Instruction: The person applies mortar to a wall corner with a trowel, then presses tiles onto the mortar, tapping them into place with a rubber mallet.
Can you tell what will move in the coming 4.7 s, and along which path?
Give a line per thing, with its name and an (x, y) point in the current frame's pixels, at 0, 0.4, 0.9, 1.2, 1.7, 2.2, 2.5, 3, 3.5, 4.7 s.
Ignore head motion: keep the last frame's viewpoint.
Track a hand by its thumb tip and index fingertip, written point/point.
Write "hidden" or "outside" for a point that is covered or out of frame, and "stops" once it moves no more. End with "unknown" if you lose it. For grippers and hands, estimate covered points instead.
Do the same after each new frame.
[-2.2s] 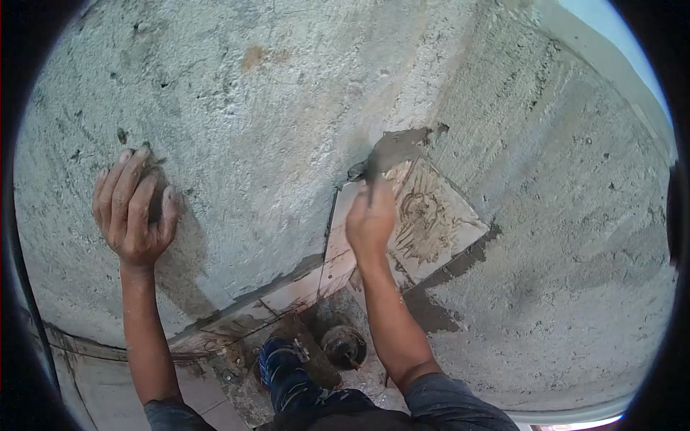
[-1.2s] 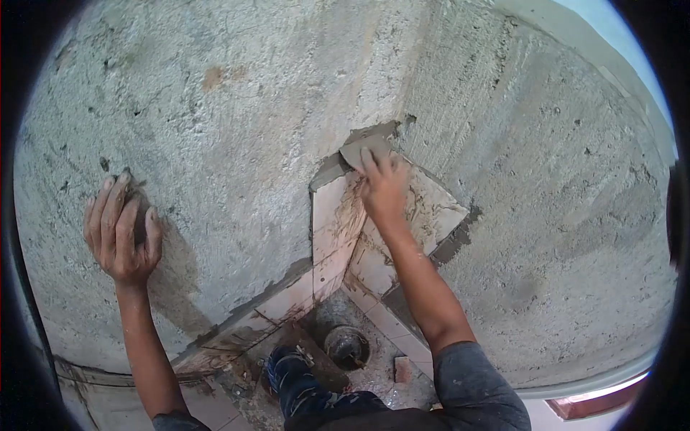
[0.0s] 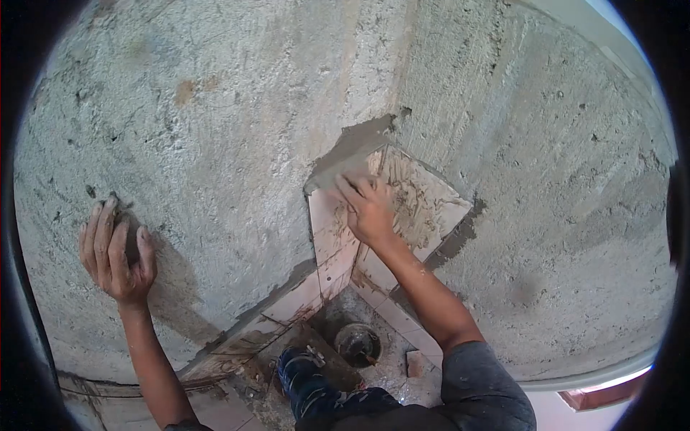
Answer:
flat mortar scraper: (341, 175) (375, 158) (398, 162) (388, 155) (368, 157) (410, 121) (388, 130) (374, 162) (344, 181) (363, 345)
left hand: (132, 228)/(125, 220) (131, 227)/(124, 220) (131, 227)/(125, 220) (132, 227)/(126, 220) (131, 227)/(124, 219) (131, 228)/(126, 221) (130, 228)/(123, 219) (132, 227)/(125, 220) (132, 227)/(125, 222) (223, 231)/(207, 221)
right hand: (358, 198)/(345, 174) (388, 184)/(371, 161) (397, 181)/(391, 164) (405, 144)/(400, 149) (386, 148)/(378, 153) (422, 118)/(416, 117) (400, 155)/(393, 127) (392, 185)/(376, 161) (362, 197)/(347, 176) (361, 349)/(364, 349)

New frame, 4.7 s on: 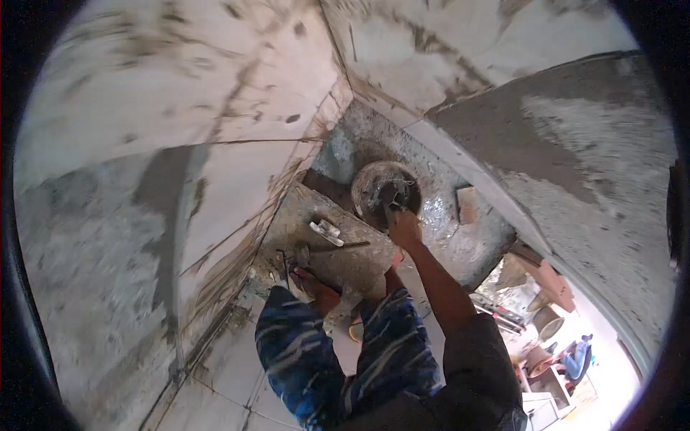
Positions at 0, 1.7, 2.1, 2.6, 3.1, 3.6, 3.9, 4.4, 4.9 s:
flat mortar scraper: (392, 211) (389, 223) hidden hidden hidden hidden hidden (334, 3) (333, 31)

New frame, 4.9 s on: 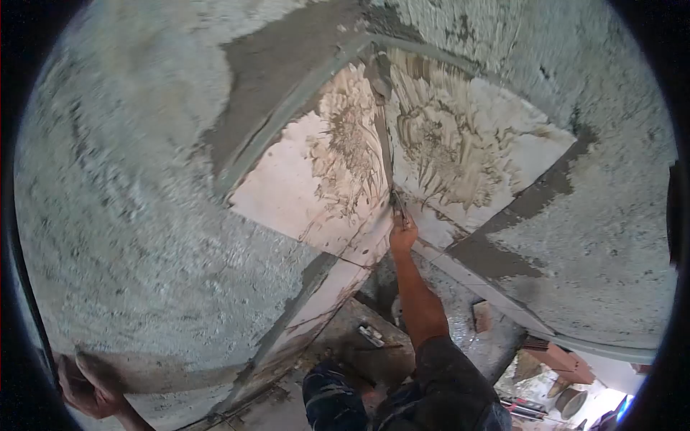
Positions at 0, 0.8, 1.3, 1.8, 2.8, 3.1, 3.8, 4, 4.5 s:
flat mortar scraper: (398, 207) (387, 221) (390, 217) (378, 144) (414, 61) (422, 69) (583, 156) (612, 173) (522, 214)
right hand: (400, 212)/(400, 207) (388, 231)/(390, 222) (394, 215)/(396, 211) (396, 131)/(394, 129) (373, 95)/(377, 72) (379, 105)/(382, 79) (541, 178)/(546, 160) (576, 188)/(577, 166) (504, 237)/(512, 216)

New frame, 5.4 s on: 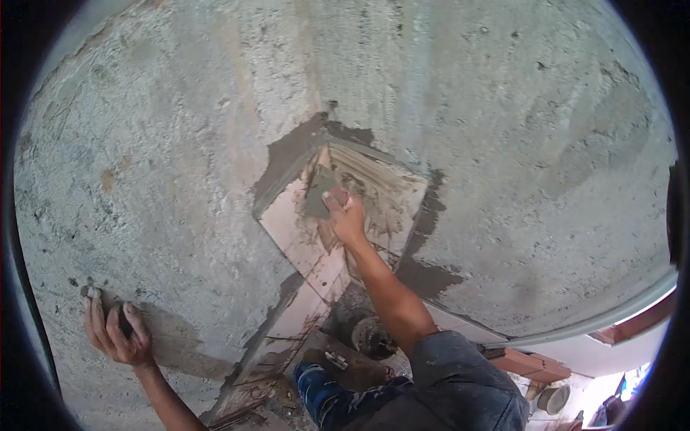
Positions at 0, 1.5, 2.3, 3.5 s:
flat mortar scraper: (322, 194) (400, 181) (420, 263) (357, 227)
right hand: (324, 194)/(328, 186) (370, 195)/(372, 185) (417, 258)/(420, 261) (366, 247)/(360, 235)

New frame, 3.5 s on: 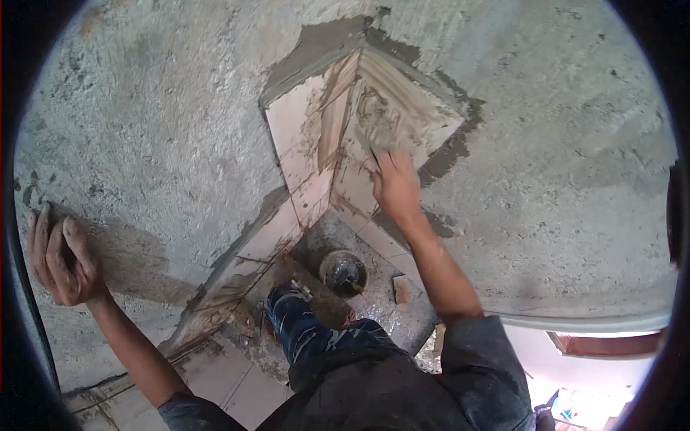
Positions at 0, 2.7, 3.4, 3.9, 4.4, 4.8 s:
flat mortar scraper: (377, 145) hidden hidden (351, 282) (434, 140) (441, 105)

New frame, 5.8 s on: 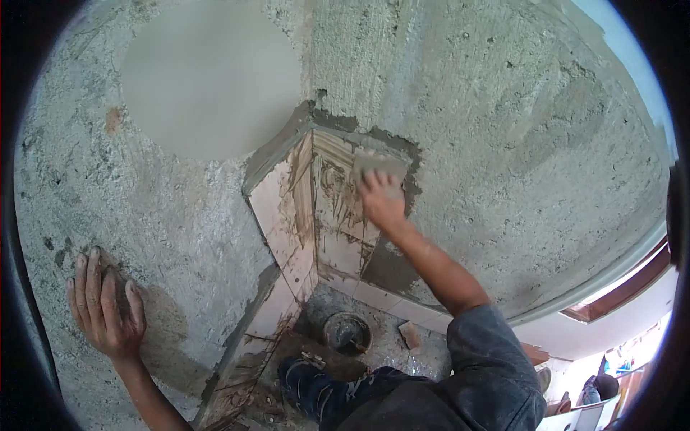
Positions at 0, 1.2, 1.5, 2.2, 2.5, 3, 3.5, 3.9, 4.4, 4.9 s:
flat mortar scraper: (381, 168) (434, 190) (404, 177) (398, 202) (390, 172) (377, 159) (370, 133) (354, 150) (371, 121) (418, 196)
right hand: (367, 194)/(362, 175) (431, 204)/(430, 181) (397, 189)/(416, 170) (395, 211)/(404, 201) (398, 180)/(398, 175) (379, 159)/(382, 159) (369, 136)/(369, 131) (350, 153)/(357, 151) (368, 126)/(364, 121) (401, 198)/(420, 189)

